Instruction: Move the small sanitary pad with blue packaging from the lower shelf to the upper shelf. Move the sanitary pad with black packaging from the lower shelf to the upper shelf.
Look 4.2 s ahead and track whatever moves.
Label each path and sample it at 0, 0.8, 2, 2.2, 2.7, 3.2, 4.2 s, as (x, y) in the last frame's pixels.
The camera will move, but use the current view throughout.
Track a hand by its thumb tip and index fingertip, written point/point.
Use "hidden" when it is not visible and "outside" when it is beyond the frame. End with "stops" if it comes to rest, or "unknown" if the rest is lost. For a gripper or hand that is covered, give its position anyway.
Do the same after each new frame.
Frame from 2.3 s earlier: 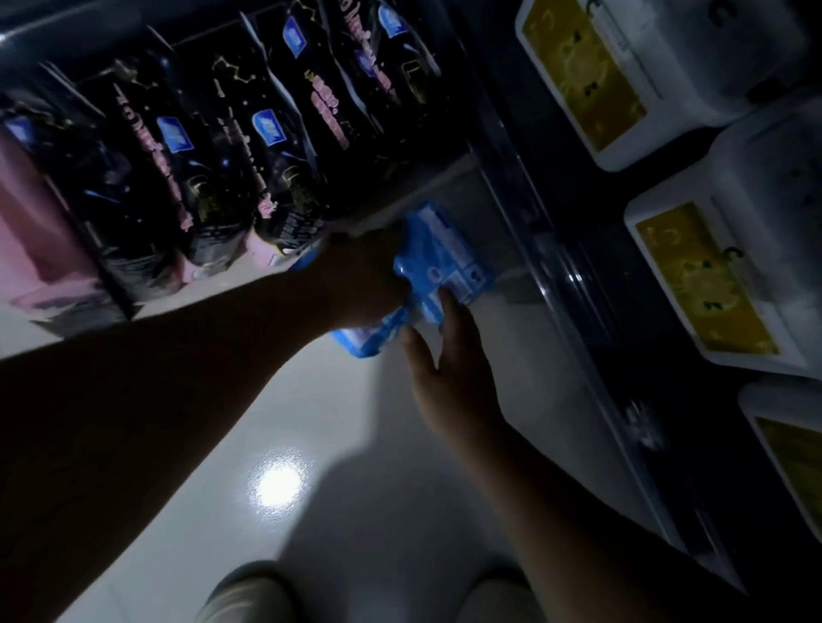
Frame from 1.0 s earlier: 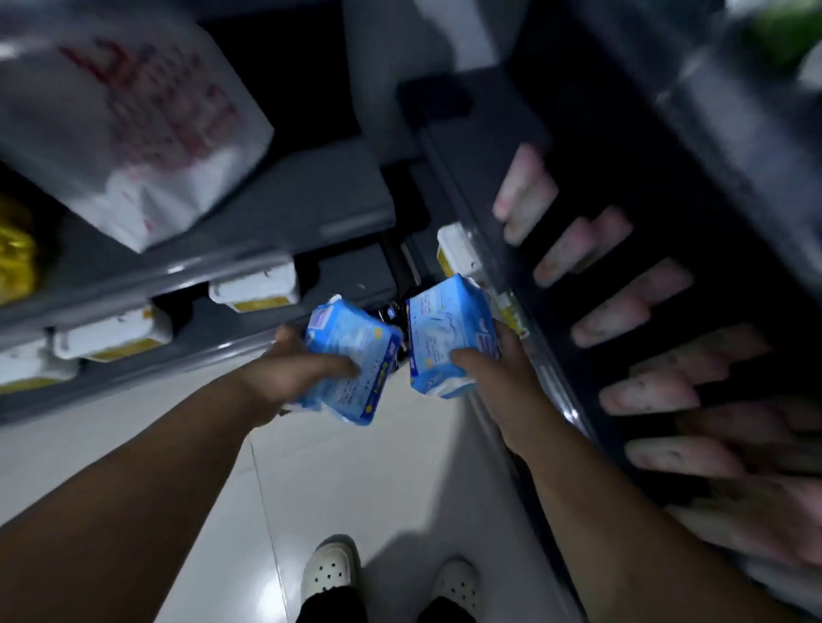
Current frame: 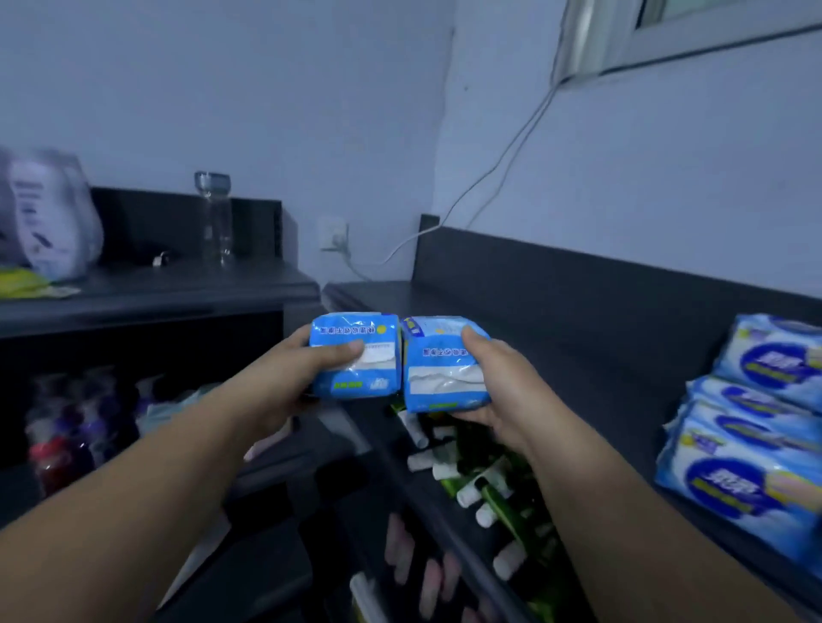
small blue sanitary pad pack: (356, 356) (518, 297) (744, 352) (740, 386) (742, 381) (751, 375) (751, 375)
small blue sanitary pad pack: (443, 365) (723, 314) outside outside outside outside hidden
left hand: (362, 351)/(363, 334) (519, 268)/(534, 281) (781, 375)/(766, 352) (756, 395)/(746, 371) (753, 370)/(694, 298) (581, 368)/(539, 299) (181, 587)/(144, 539)
right hand: (463, 331)/(452, 346) (751, 298)/(718, 317) outside outside outside (621, 370)/(625, 314) (229, 580)/(246, 525)

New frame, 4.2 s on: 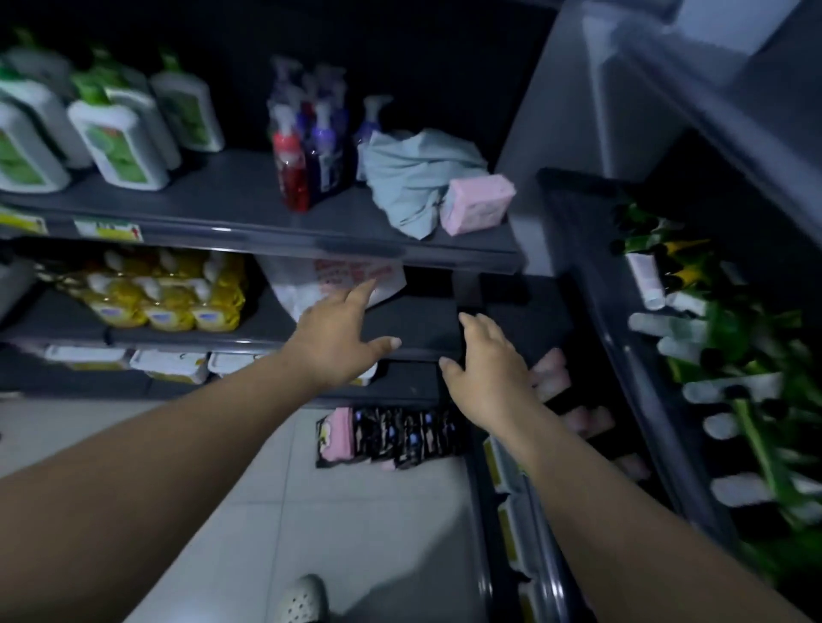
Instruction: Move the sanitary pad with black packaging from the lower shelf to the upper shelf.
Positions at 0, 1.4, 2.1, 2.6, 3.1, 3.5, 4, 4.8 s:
black and pink sanitary pad pack: (337, 434) (336, 428) (322, 438) (351, 361) (567, 203) outside outside outside
black and pink sanitary pad pack: (365, 434) (363, 429) (353, 431) (413, 356) (713, 221) outside hidden outside
left hand: (399, 337)/(369, 273) (356, 440)/(330, 433) (347, 449)/(330, 451) (361, 382)/(354, 375) (514, 218)/(517, 222) outside outside outside
right hand: (441, 353)/(464, 308) (348, 447)/(367, 436) (346, 459)/(351, 442) (411, 390)/(414, 369) (671, 264)/(686, 235) outside outside outside

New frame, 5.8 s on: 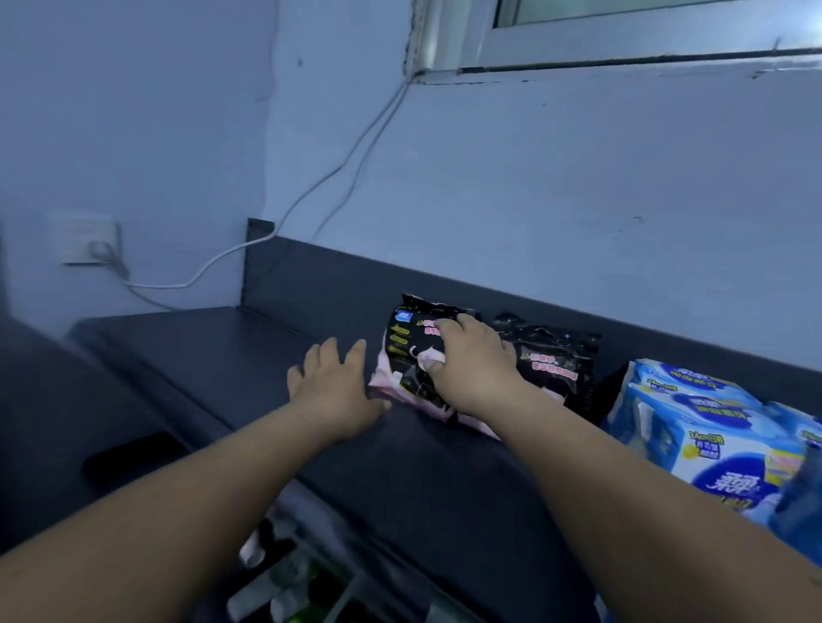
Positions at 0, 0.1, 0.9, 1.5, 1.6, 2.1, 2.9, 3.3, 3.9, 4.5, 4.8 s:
black and pink sanitary pad pack: (421, 357) (418, 346) (431, 340) stops
black and pink sanitary pad pack: outside outside outside outside outside outside outside outside outside outside (146, 470)
black and pink sanitary pad pack: outside outside outside outside outside outside outside outside outside outside (292, 538)
left hand: (391, 393)/(358, 328) (365, 415)/(334, 342) outside outside outside outside outside outside outside outside (101, 474)/(60, 518)
right hand: (425, 355)/(436, 323) (402, 376)/(414, 336) outside/(92, 622) outside outside outside outside outside outside (151, 610)/(165, 610) (341, 437)/(354, 441)

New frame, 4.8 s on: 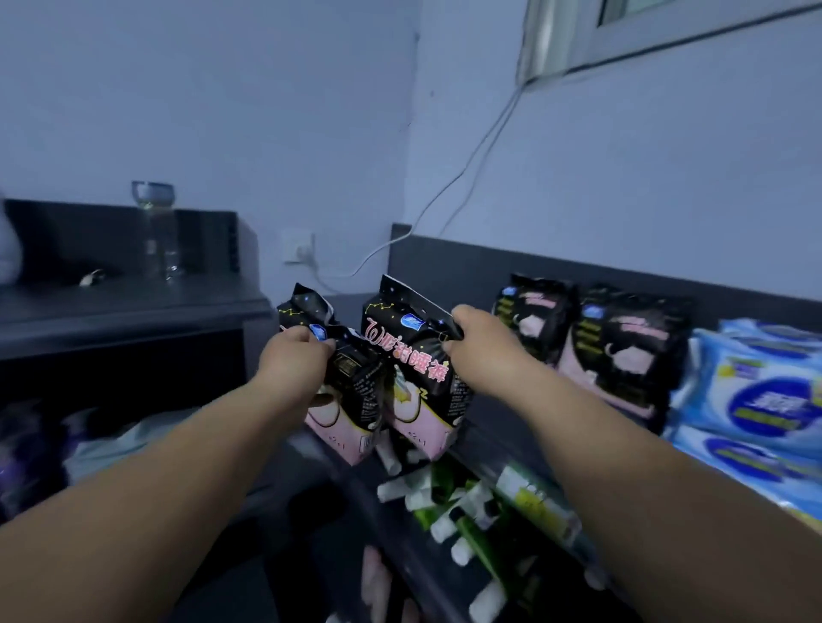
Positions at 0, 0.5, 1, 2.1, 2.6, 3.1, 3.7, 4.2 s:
black and pink sanitary pad pack: (337, 379) (440, 338) (523, 354) (529, 322) stops
black and pink sanitary pad pack: (417, 370) (555, 346) (594, 364) (605, 312) stops
left hand: (333, 341)/(323, 350) (441, 288)/(431, 293) (519, 289)/(516, 298) (324, 401)/(301, 378) (248, 558)/(226, 538) outside outside outside
right hand: (447, 339)/(454, 340) (597, 297)/(607, 299) (648, 310)/(648, 270) (355, 418)/(365, 377) (294, 557)/(314, 519) outside outside outside

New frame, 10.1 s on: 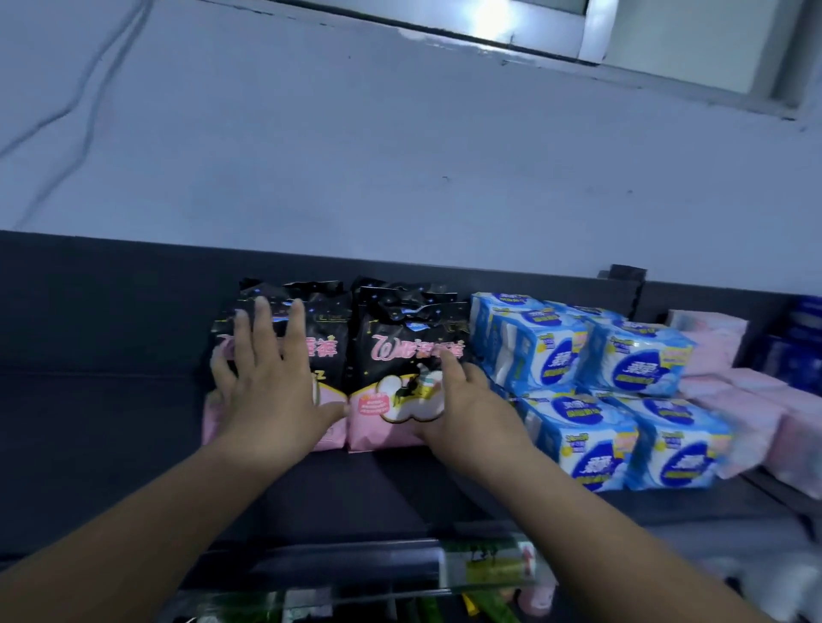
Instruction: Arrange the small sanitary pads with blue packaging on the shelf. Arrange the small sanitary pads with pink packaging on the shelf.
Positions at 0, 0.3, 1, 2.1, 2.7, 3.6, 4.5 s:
small blue sanitary pad pack: (542, 349) (542, 349) (543, 342) (524, 351) (557, 349) stops
small blue sanitary pad pack: (640, 360) (640, 360) (609, 347) (590, 360) (627, 351) stops
left hand: (358, 395)/(289, 291) (508, 396)/(459, 315) (548, 360)/(513, 302) (539, 269)/(537, 310) (667, 440)/(584, 362) (767, 444)/(737, 359) (726, 439)/(700, 401)
right hand: (409, 419)/(445, 339) (513, 393)/(525, 335) (638, 356)/(627, 316) (599, 293)/(585, 323) (686, 400)/(666, 346) (805, 454)/(778, 387) (728, 380)/(685, 324)

